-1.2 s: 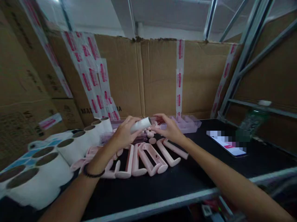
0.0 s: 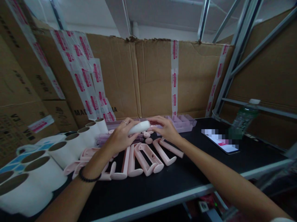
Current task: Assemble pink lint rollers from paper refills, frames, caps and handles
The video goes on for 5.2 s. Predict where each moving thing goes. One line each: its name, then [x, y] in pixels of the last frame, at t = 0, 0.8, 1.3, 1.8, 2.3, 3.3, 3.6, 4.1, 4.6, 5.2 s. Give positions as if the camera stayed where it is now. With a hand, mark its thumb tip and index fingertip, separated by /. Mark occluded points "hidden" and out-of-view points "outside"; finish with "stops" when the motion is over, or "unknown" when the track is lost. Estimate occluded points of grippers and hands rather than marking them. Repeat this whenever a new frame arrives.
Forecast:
white paper refill roll: [140, 128] [139, 126] [139, 126] [137, 124] [137, 125] [117, 120] [119, 120] [126, 122] [130, 123] [138, 130]
pink round end cap: hidden hidden hidden hidden hidden hidden [146, 136] [145, 133] [143, 129] [141, 143]
left hand: [137, 133]/[141, 124] [138, 131]/[140, 122] [138, 131]/[140, 121] [137, 129]/[140, 117] [140, 130]/[142, 120] [115, 116]/[111, 116] [117, 116]/[112, 116] [130, 120]/[119, 114] [133, 122]/[125, 115] [139, 128]/[138, 115]
right hand: [149, 130]/[147, 120] [150, 129]/[147, 118] [150, 128]/[148, 118] [148, 129]/[142, 115] [146, 130]/[142, 114] [148, 141]/[147, 133] [149, 141]/[147, 133] [146, 137]/[147, 125] [141, 134]/[147, 125] [137, 147]/[139, 121]

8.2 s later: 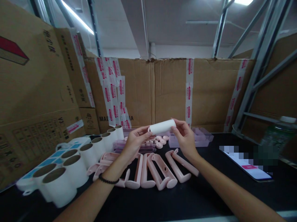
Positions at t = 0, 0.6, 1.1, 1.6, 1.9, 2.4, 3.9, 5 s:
white paper refill roll: [162, 127] [161, 128] [161, 128] [159, 129] [156, 130] [155, 129] [156, 137] [164, 142]
pink round end cap: [149, 130] [147, 130] [146, 128] [146, 129] [144, 128] [145, 121] hidden hidden
pink roller frame: [186, 163] [186, 163] [186, 163] [186, 163] [186, 163] [186, 163] [174, 138] [176, 143]
left hand: [153, 133]/[152, 127] [150, 132]/[150, 127] [150, 131]/[148, 126] [149, 131]/[147, 127] [148, 130]/[145, 131] [151, 131]/[147, 120] [159, 137]/[152, 127] [167, 142]/[162, 130]
right hand: [173, 127]/[173, 122] [170, 130]/[170, 122] [170, 130]/[170, 123] [168, 131]/[169, 124] [165, 135]/[167, 129] [162, 136]/[165, 137] [172, 125]/[166, 127] [173, 128]/[167, 131]

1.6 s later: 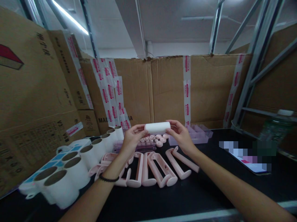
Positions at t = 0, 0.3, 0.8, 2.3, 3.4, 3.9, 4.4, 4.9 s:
white paper refill roll: [158, 128] [155, 129] [154, 128] [155, 136] [164, 140] [157, 140] stops
pink round end cap: [145, 128] [143, 128] [144, 120] hidden hidden hidden hidden hidden
pink roller frame: [186, 160] [186, 160] [186, 160] [172, 136] [175, 141] [168, 146] [170, 145] [167, 147]
left hand: [149, 131]/[146, 127] [147, 129]/[145, 130] [151, 131]/[146, 120] [159, 136]/[151, 126] [167, 141]/[161, 128] [164, 138]/[159, 126] [167, 139]/[162, 125] [166, 140]/[162, 127]
right hand: [167, 130]/[168, 123] [164, 134]/[167, 128] [161, 135]/[165, 136] [170, 123]/[165, 126] [171, 126]/[166, 130] [166, 128]/[166, 136] [169, 126]/[167, 133] [168, 127]/[165, 134]

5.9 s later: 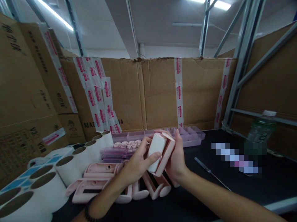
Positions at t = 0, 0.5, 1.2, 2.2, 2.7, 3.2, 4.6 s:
white paper refill roll: [156, 152] [158, 154] [156, 152] [131, 149] [119, 148] [120, 148] [132, 148]
pink roller frame: [165, 156] [166, 156] [165, 154] [137, 146] [126, 142] [126, 142] [140, 145]
left hand: [161, 152]/[159, 141] [163, 155]/[160, 146] [167, 161]/[163, 144] unknown
right hand: [175, 131]/[159, 134] [175, 131]/[161, 135] [173, 134]/[160, 136] [156, 138]/[155, 139] [146, 151]/[144, 150] [142, 148]/[144, 146] [155, 142]/[162, 143]

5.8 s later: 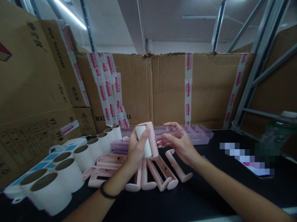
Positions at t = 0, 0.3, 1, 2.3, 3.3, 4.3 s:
white paper refill roll: [144, 141] [140, 140] [160, 145] [132, 137] hidden hidden
pink roller frame: [152, 139] [148, 139] [164, 139] [127, 133] [140, 159] [138, 170]
translucent purple handle: [168, 135] [163, 134] [174, 126] [120, 122] [149, 129] [155, 136]
pink heart-loop handle cap: hidden hidden hidden hidden [160, 120] [164, 130]
left hand: [150, 129]/[147, 130] [146, 128]/[142, 129] [158, 137]/[155, 129] [122, 124]/[127, 129] [152, 135]/[148, 138] [159, 143]/[154, 145]
right hand: [164, 135]/[166, 128] [164, 136]/[167, 133] [176, 123]/[175, 124] [170, 136]/[168, 137] [161, 117]/[164, 121] [165, 129]/[164, 133]

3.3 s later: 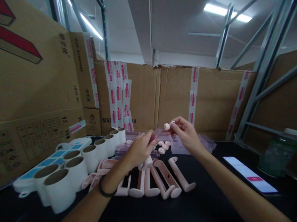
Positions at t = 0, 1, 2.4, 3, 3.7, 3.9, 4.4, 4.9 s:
pink roller frame: [147, 162] [145, 172] [137, 182] [141, 181] [144, 186] [146, 178] [152, 171] [152, 163]
translucent purple handle: [156, 134] [162, 141] [164, 149] [168, 149] [172, 153] [169, 148] [166, 141] [156, 133]
pink heart-loop handle cap: [168, 126] [172, 136] [173, 145] [176, 147] [181, 151] [178, 144] [174, 135] [162, 122]
left hand: [159, 140]/[156, 142] [166, 148]/[161, 150] [171, 154]/[162, 163] [173, 156]/[169, 162] [176, 160]/[173, 163] [174, 154]/[168, 154] [171, 146]/[162, 145] [159, 134]/[154, 139]
right hand: [170, 123]/[172, 127] [173, 134]/[172, 138] [180, 143]/[177, 149] [181, 147]/[176, 149] [184, 148]/[179, 152] [179, 142]/[180, 150] [170, 130]/[175, 143] [173, 121]/[174, 131]

